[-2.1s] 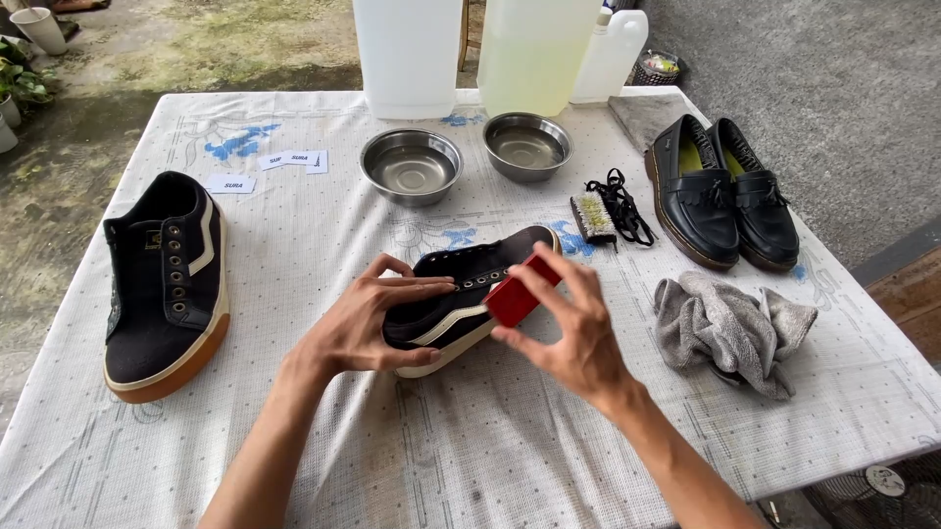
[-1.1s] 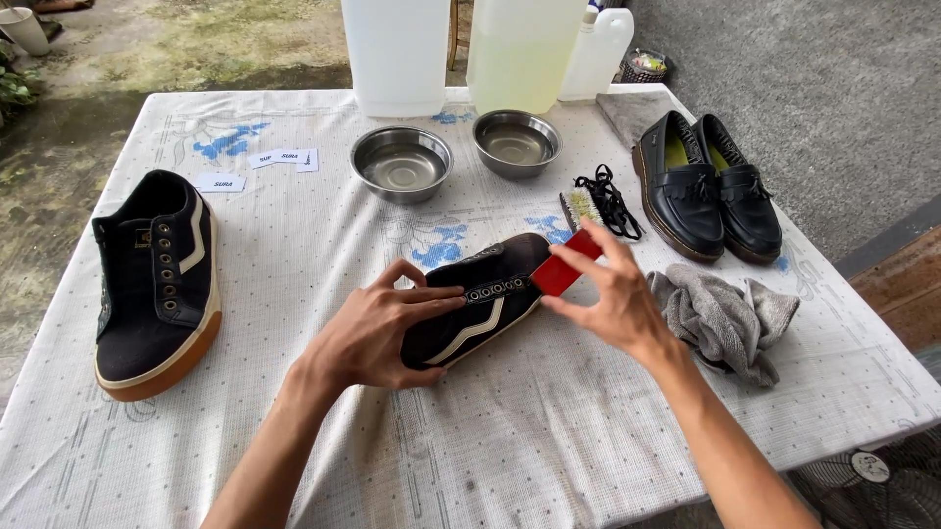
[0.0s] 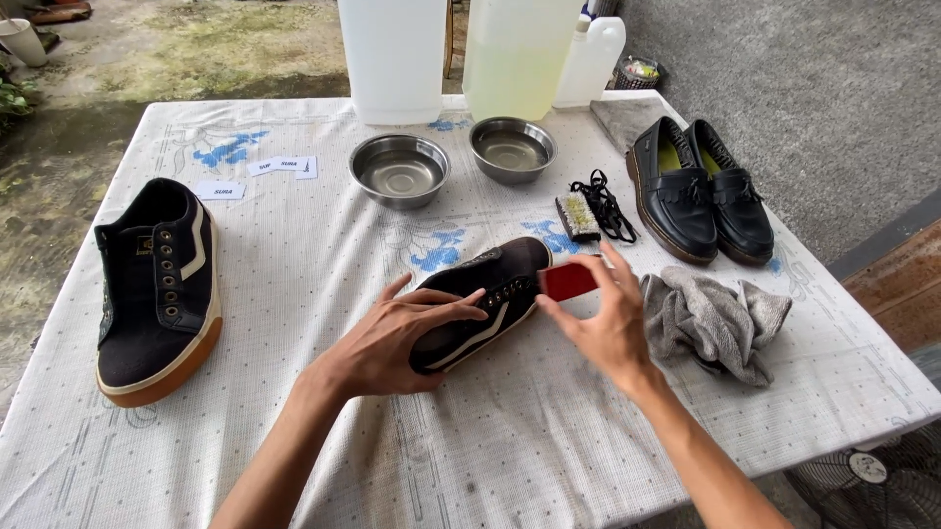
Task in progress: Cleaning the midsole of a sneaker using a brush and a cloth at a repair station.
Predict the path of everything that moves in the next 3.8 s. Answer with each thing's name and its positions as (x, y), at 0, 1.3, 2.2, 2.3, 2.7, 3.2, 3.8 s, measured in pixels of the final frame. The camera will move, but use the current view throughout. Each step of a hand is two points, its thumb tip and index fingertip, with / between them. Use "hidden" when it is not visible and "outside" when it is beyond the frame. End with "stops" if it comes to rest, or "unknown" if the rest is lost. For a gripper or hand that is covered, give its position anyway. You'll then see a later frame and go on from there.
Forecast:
black sneaker with white stripe: (476, 301) (491, 322) (476, 318) (477, 314) (484, 317) (501, 303) (484, 313)
red brush with black bristles: (568, 279) (647, 392) stops
grey cloth: (715, 323) (689, 311) (555, 317) (558, 314) (570, 325) (507, 361) (554, 313)
left hand: (439, 384)/(486, 312) (454, 390)/(488, 300) (447, 381)/(481, 297) (450, 382)/(481, 297) (453, 383)/(483, 298) (449, 386)/(459, 269) (450, 381)/(473, 293)
right hand: (538, 298)/(570, 258) (694, 319)/(694, 295) (515, 304)/(524, 274) (529, 294)/(534, 270) (543, 308)/(535, 281) (479, 353)/(461, 333) (536, 312)/(534, 281)

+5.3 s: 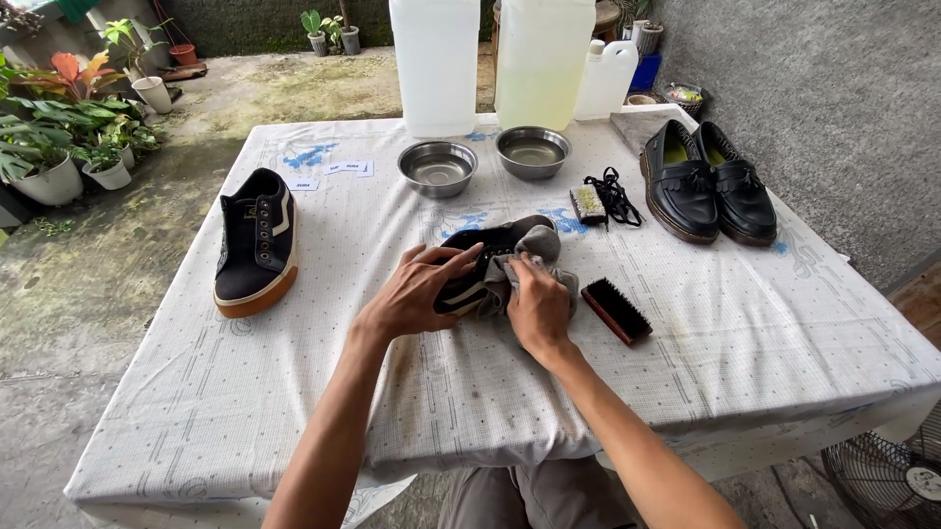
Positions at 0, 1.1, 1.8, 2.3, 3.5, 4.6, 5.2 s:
grey cloth: (529, 279) (562, 283) (469, 317) (512, 292) (463, 302) (455, 308) (728, 264)
left hand: (450, 322)/(478, 241) (451, 325)/(479, 253) (441, 325)/(474, 255) (425, 324)/(438, 254) (435, 317)/(434, 278) (437, 309)/(428, 271) (426, 292)/(419, 267)
right hand: (518, 287)/(511, 265) (572, 280)/(562, 249) (458, 338)/(448, 318) (510, 292)/(510, 263) (454, 324)/(446, 293) (458, 325)/(439, 293) (763, 252)/(766, 223)

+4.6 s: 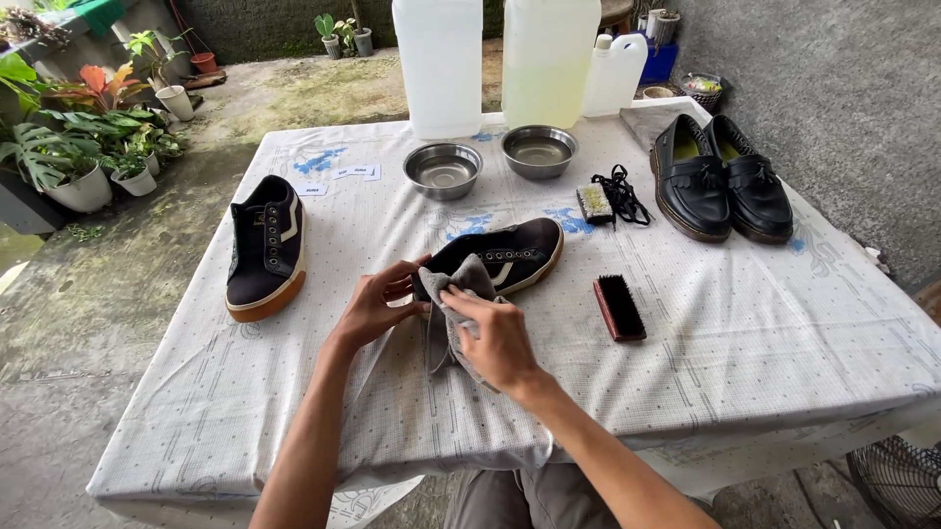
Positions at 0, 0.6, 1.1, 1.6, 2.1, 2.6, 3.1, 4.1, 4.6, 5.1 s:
black sneaker with white stripe: (496, 262) (479, 265) (466, 259) (468, 261) (464, 251) (460, 246) (456, 241) (479, 253) stops
red brush with black bristles: (619, 307) (619, 307) (619, 307) (619, 307) (613, 285) (585, 269) (594, 259) (582, 202) (508, 122) (529, 136)
grey cloth: (457, 310) (734, 264) (737, 292) (755, 292) stops
left hand: (438, 312)/(429, 275) (426, 296)/(420, 270) (425, 295)/(417, 263) (427, 292)/(415, 263) (422, 288)/(409, 262) (417, 276)/(403, 253) (413, 277)/(404, 247) (444, 302)/(435, 275) (460, 311)/(446, 287) (468, 315)/(451, 295)
right hand: (460, 327)/(439, 296) (770, 251)/(772, 222) (685, 311)/(721, 255) (617, 354)/(621, 260) (609, 318)/(601, 255) (577, 309)/(570, 245) (598, 299)/(595, 235) (605, 209)/(587, 191) (491, 133)/(530, 102) (513, 146)/(557, 132)

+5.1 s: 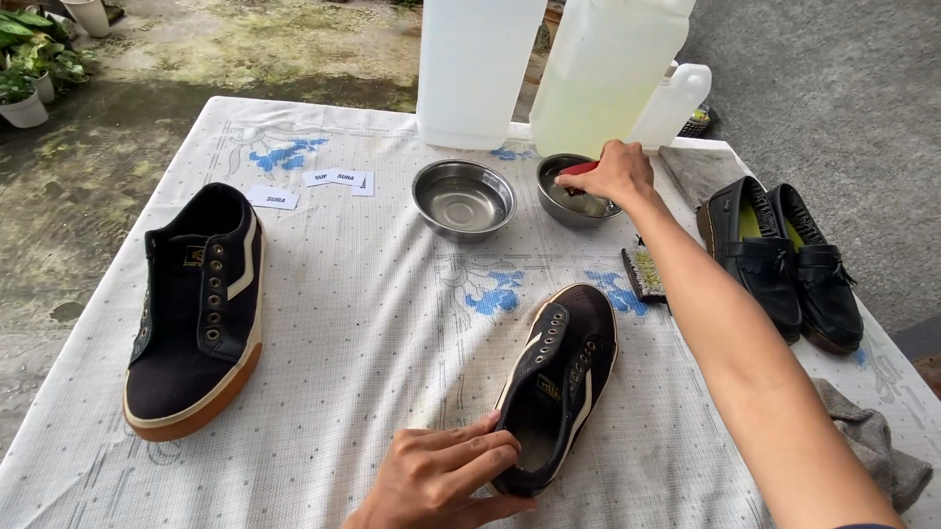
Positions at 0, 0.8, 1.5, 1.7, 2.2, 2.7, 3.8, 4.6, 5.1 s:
black sneaker with white stripe: (559, 385) (557, 379) (561, 381) (559, 383) (561, 384) (567, 388) (555, 390) (560, 409) (566, 413)
red brush with black bristles: (579, 175) (573, 173) (593, 147) (601, 140) (604, 146) (609, 151) (592, 172) (606, 281) (615, 406)
left hand: (540, 499)/(511, 457) (537, 493)/(508, 452) (529, 483)/(510, 454) (504, 458)/(502, 459) (500, 457)/(503, 459) (509, 464)/(506, 461) (527, 519)/(530, 371) (536, 515)/(526, 372) outside/(552, 353)
right hand: (552, 180)/(606, 171) (549, 175)/(599, 178) (565, 153)/(609, 158) (573, 143)/(615, 145) (576, 153)/(611, 141) (584, 149)/(606, 141) (565, 180)/(597, 154) (585, 324)/(596, 236) (616, 462)/(602, 363)

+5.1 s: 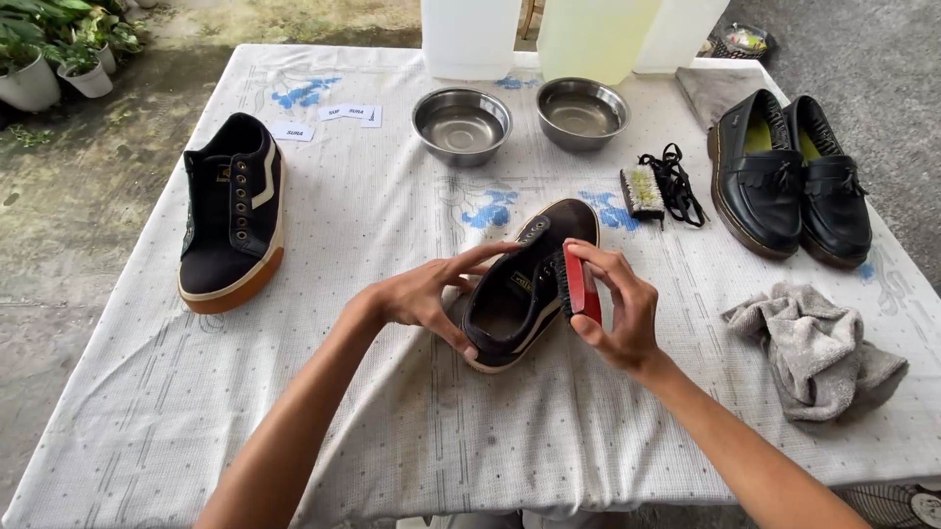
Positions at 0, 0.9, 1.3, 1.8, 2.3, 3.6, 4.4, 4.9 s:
black sneaker with white stripe: (529, 285) (536, 250) (581, 274) (574, 294) (579, 315) (573, 310) (501, 278) (510, 279)
red brush with black bristles: (578, 285) (645, 250) (670, 252) (653, 267) (695, 305) (680, 306) (604, 325) (592, 358)
left hand: (476, 371)/(524, 241) (506, 309)/(491, 226) (566, 319)/(533, 253) (557, 352)/(537, 268) (554, 370)/(553, 307) (561, 359)/(561, 329) (501, 336)/(515, 324) (510, 351)/(547, 278)
right hand: (571, 326)/(572, 252) (685, 278)/(646, 214) (725, 282)/(672, 211) (712, 301)/(645, 229) (673, 365)/(707, 260) (641, 320)/(684, 255) (606, 343)/(601, 300) (567, 399)/(589, 330)

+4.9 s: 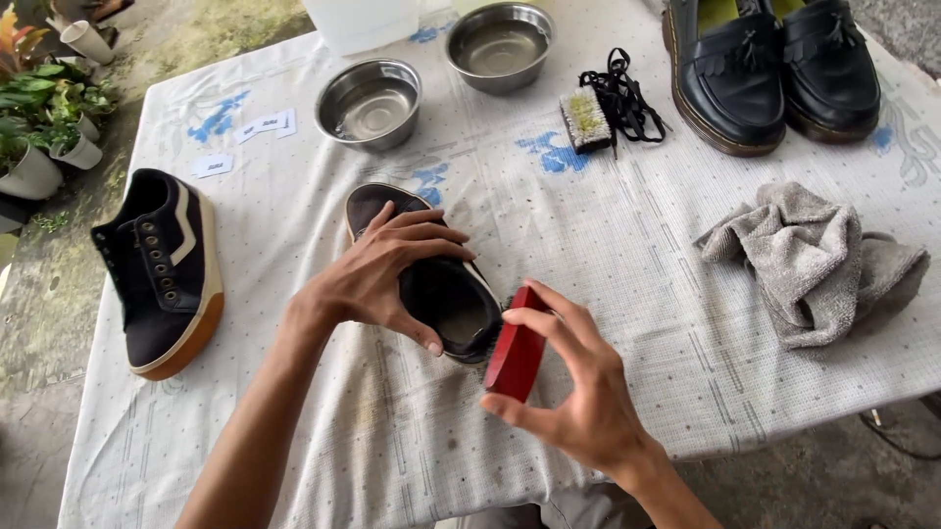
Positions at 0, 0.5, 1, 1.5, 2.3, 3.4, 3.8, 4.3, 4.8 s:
red brush with black bristles: (513, 350) (525, 322) (508, 312) (500, 278) (506, 295) (521, 334) (519, 325) (538, 313) (523, 341)
left hand: (441, 354)/(474, 260) (442, 358)/(482, 260) (444, 369)/(475, 262) (448, 367)/(458, 259) (446, 364)/(456, 276) (451, 365)/(462, 262) (456, 358)/(461, 260) (474, 344)/(460, 254) (453, 373)/(455, 262)
right hand: (486, 405)/(511, 316) (521, 398)/(499, 271) (509, 379)/(478, 271) (504, 323)/(476, 249) (515, 346)/(466, 264) (524, 403)/(495, 295) (494, 389)/(513, 287) (493, 358)/(551, 285) (499, 412)/(529, 296)

